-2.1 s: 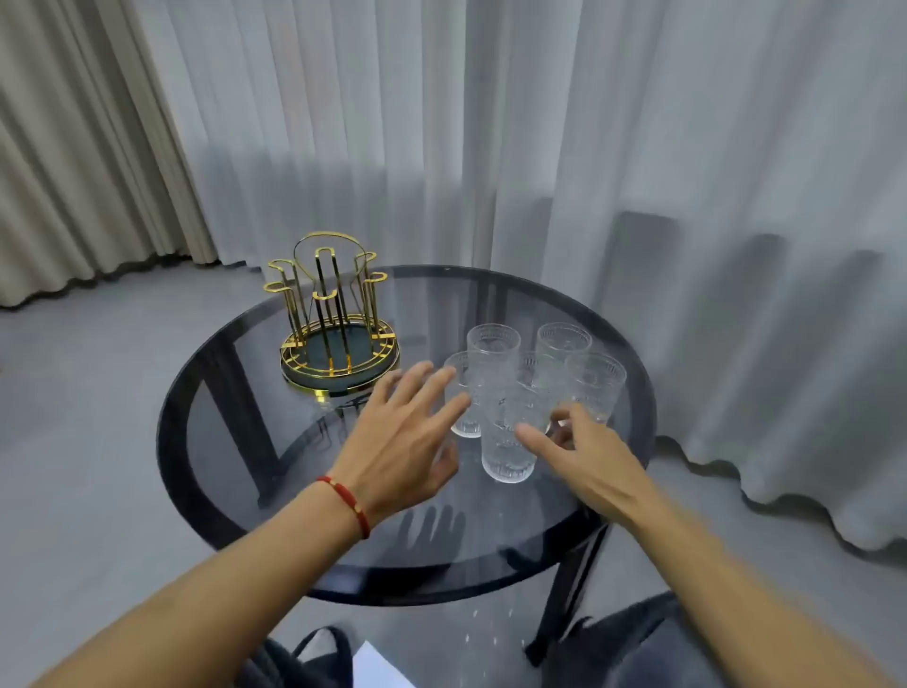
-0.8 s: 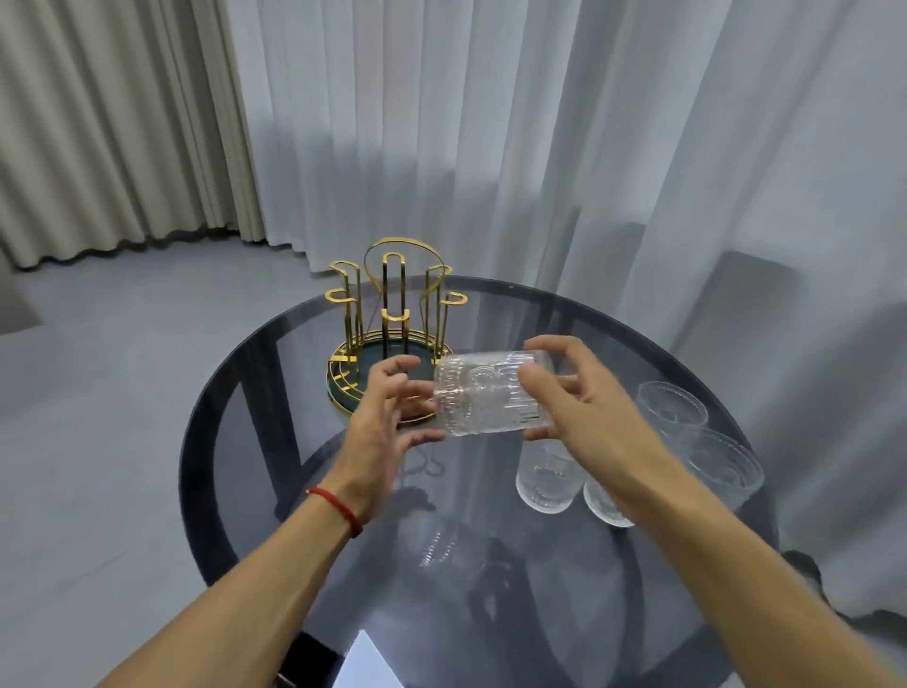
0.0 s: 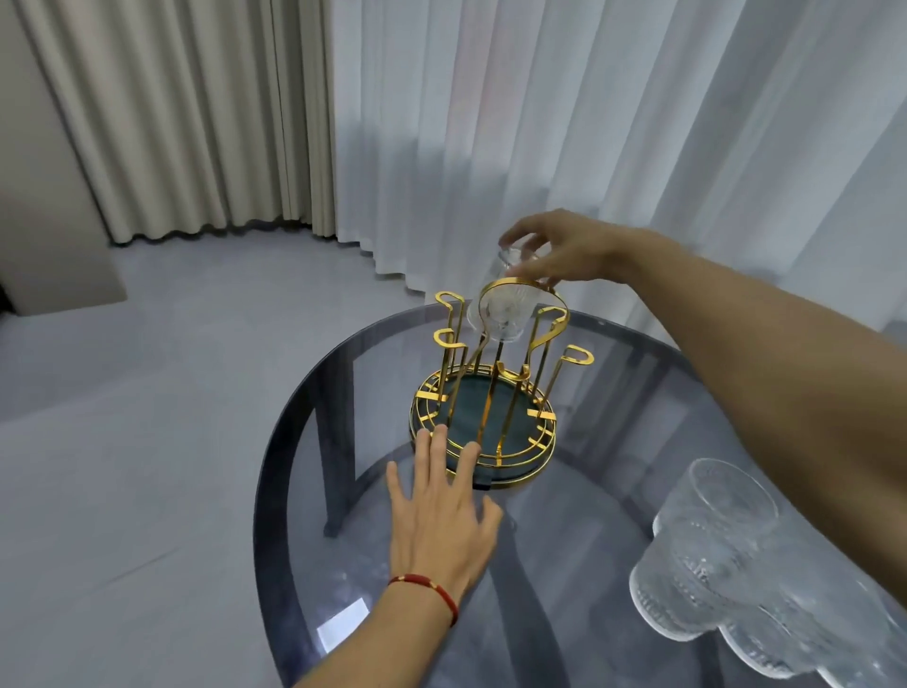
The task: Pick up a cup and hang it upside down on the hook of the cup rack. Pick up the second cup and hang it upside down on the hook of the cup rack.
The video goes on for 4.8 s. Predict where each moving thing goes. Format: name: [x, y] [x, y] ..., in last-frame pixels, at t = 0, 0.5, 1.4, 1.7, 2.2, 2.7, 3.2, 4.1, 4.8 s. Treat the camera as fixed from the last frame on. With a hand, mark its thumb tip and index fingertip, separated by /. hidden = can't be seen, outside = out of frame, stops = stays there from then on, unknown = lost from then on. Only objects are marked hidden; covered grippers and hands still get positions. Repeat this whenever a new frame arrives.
clear ribbed glass cup: [510, 295] [498, 325] stops
clear ribbed glass cup: [685, 580] [685, 580] [685, 580] [685, 580] [657, 556] [578, 517] [613, 219] [447, 321] [444, 332]
left hand: [487, 489]/[473, 439] [484, 494]/[469, 450] [491, 505]/[474, 447] [581, 537]/[572, 487] [733, 594]/[686, 510] [572, 497]/[565, 466] [505, 511]/[477, 454] stops
right hand: [509, 278]/[501, 248] [506, 319]/[476, 288] [700, 444]/[683, 423] [702, 571]/[732, 537] [661, 634]/[674, 508] [635, 511]/[609, 480] [652, 182]/[681, 147] [430, 298]/[460, 280] [474, 278]/[475, 256]

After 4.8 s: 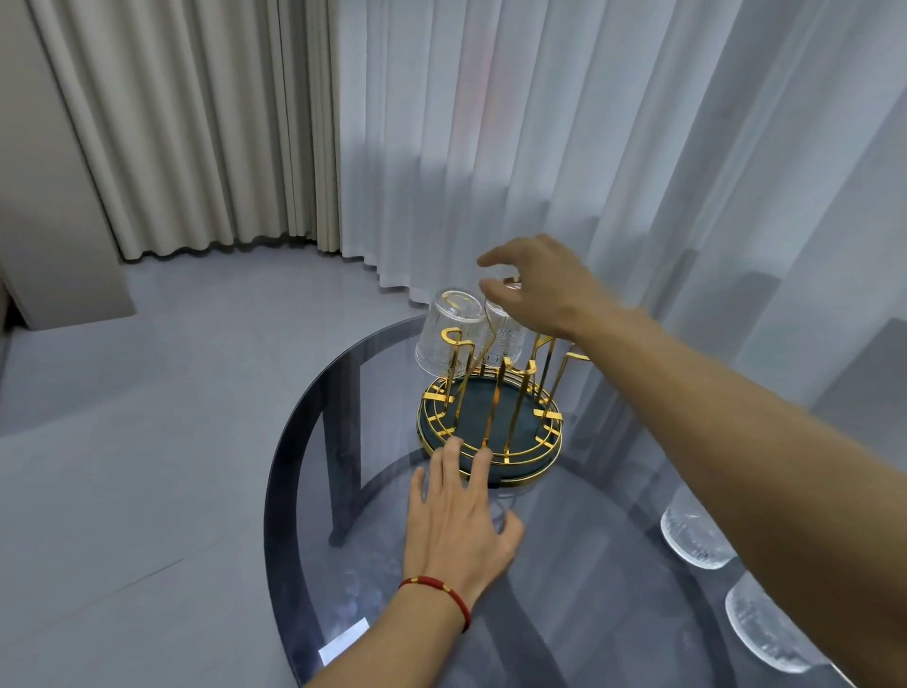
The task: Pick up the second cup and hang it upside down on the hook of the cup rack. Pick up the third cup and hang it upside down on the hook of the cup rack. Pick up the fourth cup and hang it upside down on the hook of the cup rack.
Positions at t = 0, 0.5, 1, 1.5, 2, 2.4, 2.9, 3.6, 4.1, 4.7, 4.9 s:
clear ribbed glass cup: [777, 624] [777, 624] [777, 624] [679, 577] [655, 510] [670, 323] [582, 297] [557, 343] stops
left hand: [511, 508]/[486, 455] [510, 517]/[483, 463] [663, 579]/[676, 561] [775, 649]/[734, 557] [650, 492]/[638, 476] [531, 510]/[512, 456] [528, 517]/[511, 471] [529, 510]/[507, 467] [525, 507]/[504, 463] [564, 525]/[548, 470] [604, 520]/[592, 477]
right hand: [481, 278]/[481, 258] [719, 564]/[707, 531] [766, 607]/[831, 546] [688, 682]/[682, 528] [693, 485]/[686, 456] [683, 293]/[728, 278] [578, 290]/[610, 247] [560, 353]/[549, 294] [624, 330]/[617, 308] [692, 494]/[751, 444] [678, 511]/[734, 449]

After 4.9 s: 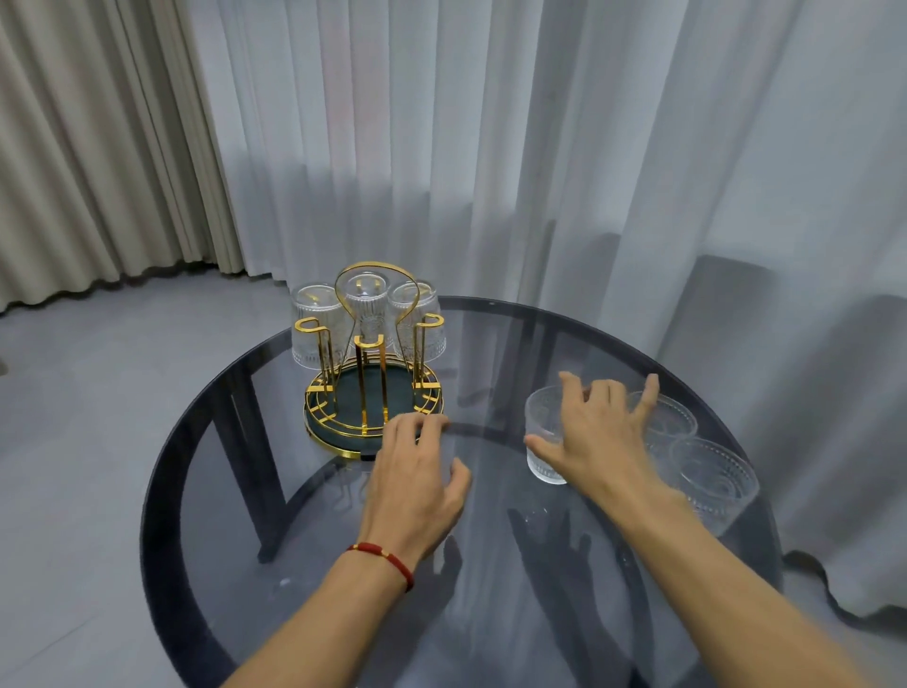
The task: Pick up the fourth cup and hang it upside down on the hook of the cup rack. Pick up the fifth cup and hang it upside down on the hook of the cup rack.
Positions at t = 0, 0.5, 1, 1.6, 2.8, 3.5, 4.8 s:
clear ribbed glass cup: [553, 434] [454, 459] [432, 447] [349, 276] [309, 359] [317, 358] [317, 358]
clear ribbed glass cup: [707, 487] [707, 487] [707, 487] [707, 487] [707, 487] [707, 487] [480, 412]
left hand: [459, 458]/[447, 424] [498, 477]/[477, 420] [422, 470]/[418, 412] [402, 485]/[381, 424] [399, 479]/[378, 423] [469, 489]/[486, 457] [425, 435]/[425, 408]
right hand: [527, 439]/[567, 378] [462, 512]/[441, 409] [463, 409]/[444, 423] [334, 249]/[381, 198] [296, 343]/[330, 313] [613, 480]/[642, 425] [496, 407]/[512, 354]

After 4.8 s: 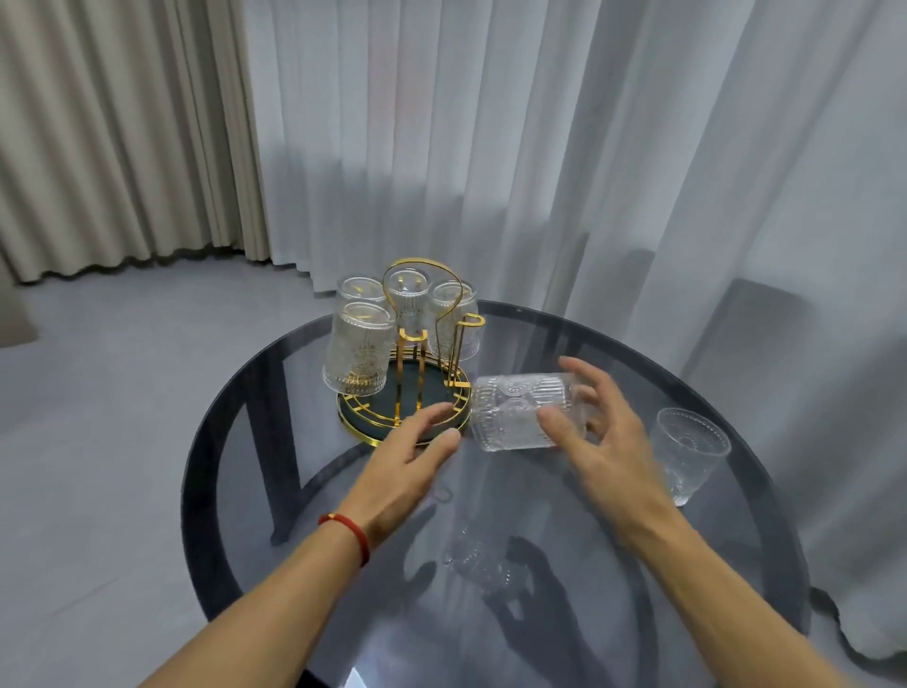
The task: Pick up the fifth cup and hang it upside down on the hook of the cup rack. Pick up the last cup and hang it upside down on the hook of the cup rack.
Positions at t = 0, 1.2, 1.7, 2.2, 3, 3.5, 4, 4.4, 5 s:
clear ribbed glass cup: [527, 411] [458, 352] [464, 355] stops
clear ribbed glass cup: [686, 455] [686, 455] [686, 455] [675, 455] [482, 397] [417, 325] [412, 364] stops
left hand: [465, 431]/[464, 405] [441, 488]/[449, 436] [474, 476]/[481, 416] [503, 484]/[493, 401] [390, 398]/[417, 392] [430, 459]/[432, 417] [445, 485]/[439, 420] [456, 479]/[444, 421] [468, 476]/[455, 424]
right hand: [542, 409]/[558, 359] [434, 343]/[472, 300] [596, 456]/[600, 413] [643, 454]/[702, 430] [492, 389]/[506, 336] [394, 315]/[427, 258] [387, 345]/[406, 308] [412, 330]/[425, 300] [456, 351]/[495, 297]

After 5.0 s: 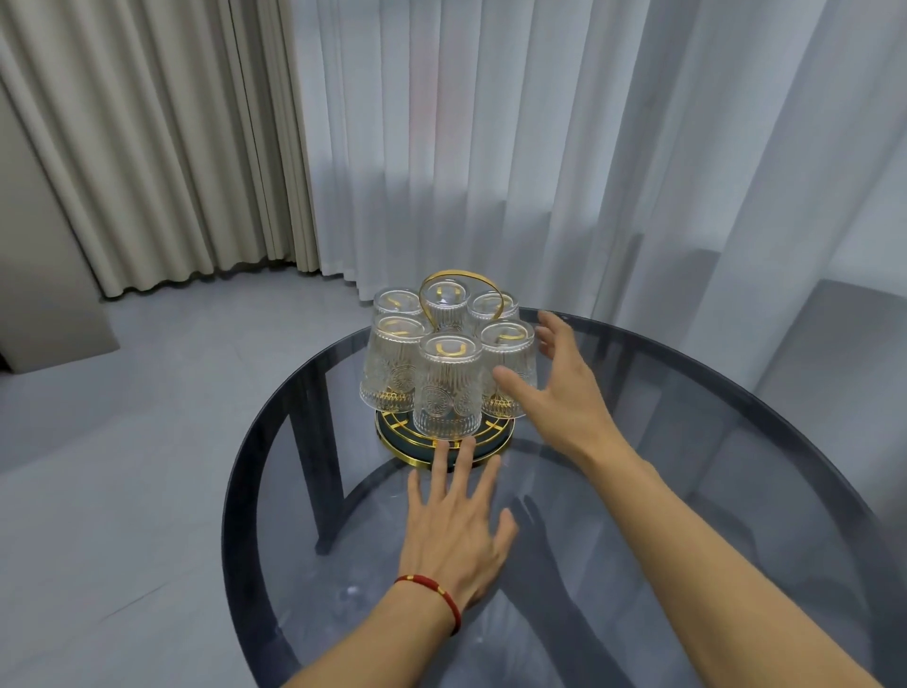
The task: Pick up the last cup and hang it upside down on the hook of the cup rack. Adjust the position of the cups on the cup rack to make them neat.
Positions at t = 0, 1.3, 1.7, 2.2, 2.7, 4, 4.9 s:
left hand: [509, 503]/[495, 445] [499, 499]/[485, 450] [496, 501]/[485, 458] [494, 501]/[484, 465] stops
right hand: [495, 369]/[538, 309] [531, 341]/[520, 334] [534, 277]/[528, 276] [510, 246]/[488, 278] [515, 255]/[494, 300] [440, 224]/[443, 294] [427, 227]/[447, 266]

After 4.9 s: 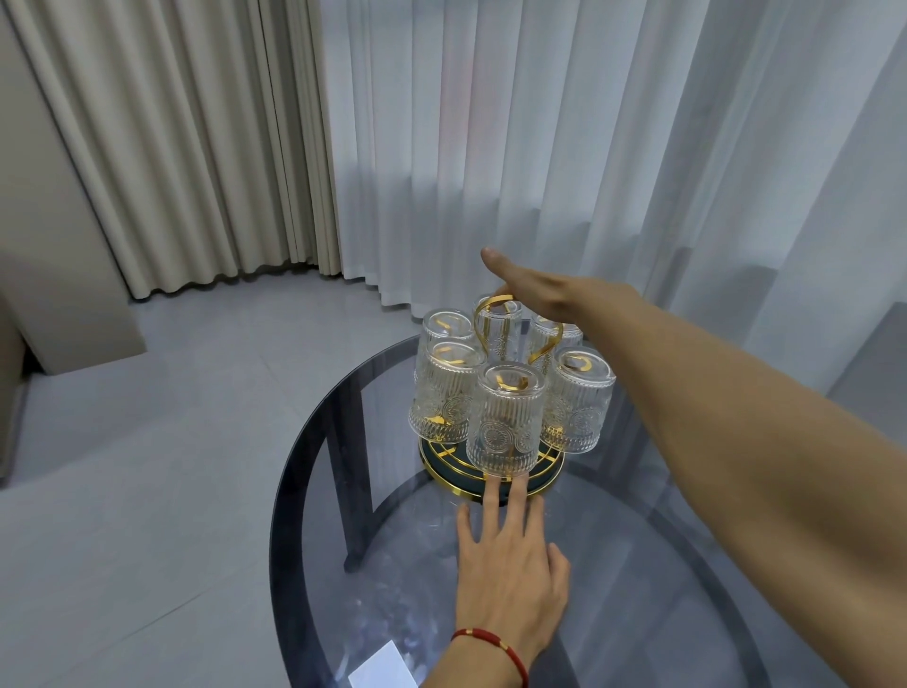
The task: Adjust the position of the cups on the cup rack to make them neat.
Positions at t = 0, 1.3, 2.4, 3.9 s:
right hand: [485, 250]/[497, 287] [477, 320]/[446, 324] [457, 294]/[449, 304] [423, 392]/[450, 349]

